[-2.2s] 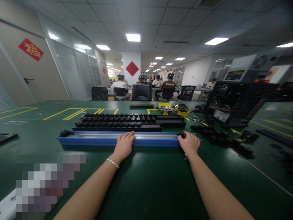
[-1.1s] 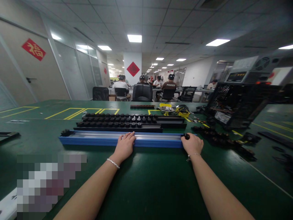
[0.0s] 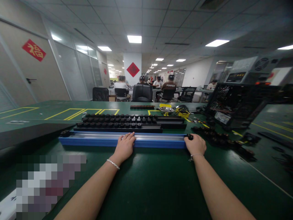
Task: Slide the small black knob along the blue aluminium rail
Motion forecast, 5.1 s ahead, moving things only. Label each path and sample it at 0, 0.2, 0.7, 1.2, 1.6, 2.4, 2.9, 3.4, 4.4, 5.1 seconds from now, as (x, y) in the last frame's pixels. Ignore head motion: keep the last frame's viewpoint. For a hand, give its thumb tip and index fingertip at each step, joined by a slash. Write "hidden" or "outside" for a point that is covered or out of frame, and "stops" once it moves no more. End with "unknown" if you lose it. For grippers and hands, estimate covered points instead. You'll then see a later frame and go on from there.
small black knob: (190, 137) (191, 137) (192, 137) (193, 137) (195, 137) (196, 137) (197, 138) (199, 137) (201, 137) (215, 142)
right hand: (188, 137)/(189, 136) (188, 137)/(189, 136) (188, 137)/(191, 135) (190, 138)/(192, 136) (191, 138)/(195, 136) (191, 138)/(195, 136) (193, 138)/(196, 137) (194, 138)/(198, 137) (197, 138)/(199, 137) (212, 142)/(215, 141)

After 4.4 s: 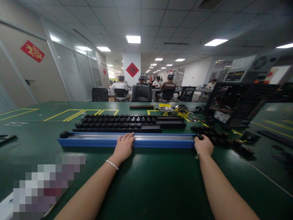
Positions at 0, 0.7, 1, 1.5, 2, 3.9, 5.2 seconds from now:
small black knob: (201, 137) (215, 141) (238, 151) (239, 150) hidden hidden hidden
small black knob: (65, 134) (65, 134) (65, 134) (65, 134) (65, 134) (72, 134) (79, 134)
left hand: (132, 144)/(136, 140) (132, 144)/(136, 140) (132, 144)/(136, 140) (131, 143)/(135, 140) (127, 138)/(126, 132) (78, 134)/(70, 138) (83, 136)/(77, 140)
right hand: (197, 137)/(199, 136) (212, 141)/(215, 141) (233, 151)/(240, 150) (237, 150)/(246, 149) (226, 140)/(228, 136) (178, 139)/(178, 143) (178, 139)/(177, 143)

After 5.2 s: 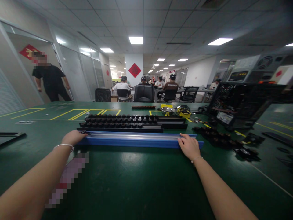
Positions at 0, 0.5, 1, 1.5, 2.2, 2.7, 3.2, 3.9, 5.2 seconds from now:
small black knob: (83, 133) (84, 132) (86, 132) (89, 133) (92, 132) (94, 132) (95, 133) (96, 133) (102, 133)
left hand: (87, 134)/(81, 138) (88, 134)/(82, 138) (91, 134)/(84, 136) (94, 134)/(87, 137) (96, 134)/(90, 136) (99, 134)/(92, 135) (99, 134)/(93, 135) (98, 135)/(95, 135) (106, 135)/(97, 135)

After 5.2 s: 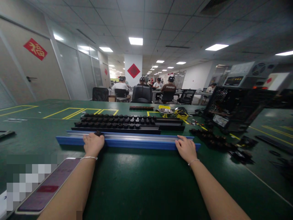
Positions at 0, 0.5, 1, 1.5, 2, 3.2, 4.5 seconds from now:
small black knob: (98, 134) (99, 134) (100, 134) (102, 134) (103, 135) (105, 135) (108, 135)
left hand: (101, 136)/(92, 135) (102, 135)/(96, 135) (103, 135)/(97, 136) (105, 135)/(99, 136) (106, 135)/(101, 136) (108, 135)/(103, 136) (111, 135)/(107, 137)

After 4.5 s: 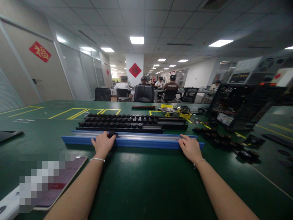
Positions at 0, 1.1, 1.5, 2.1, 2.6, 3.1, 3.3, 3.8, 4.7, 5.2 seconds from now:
small black knob: (111, 134) (113, 135) (114, 135) (114, 134) (115, 135) (117, 134) (118, 134) (118, 135) (120, 135) (122, 134)
left hand: (115, 135)/(110, 137) (117, 135)/(112, 137) (117, 135)/(113, 138) (117, 135)/(113, 137) (118, 135)/(114, 138) (119, 135)/(115, 138) (120, 136)/(116, 138) (120, 136)/(116, 138) (122, 137)/(119, 137) (122, 137)/(120, 136)

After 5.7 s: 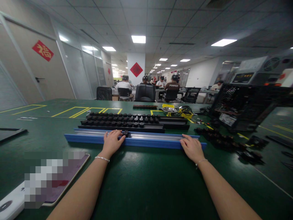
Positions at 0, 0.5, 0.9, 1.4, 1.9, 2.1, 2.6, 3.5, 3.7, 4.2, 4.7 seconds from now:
small black knob: (125, 133) (126, 133) (127, 134) (128, 134) (129, 134) (130, 134) (131, 134) (133, 134) (134, 134) stops
left hand: (124, 136)/(123, 136) (124, 136)/(124, 136) (125, 137)/(124, 136) (126, 137)/(125, 136) (127, 137)/(126, 136) (127, 137)/(127, 136) (129, 139)/(128, 136) (130, 140)/(130, 137) stops

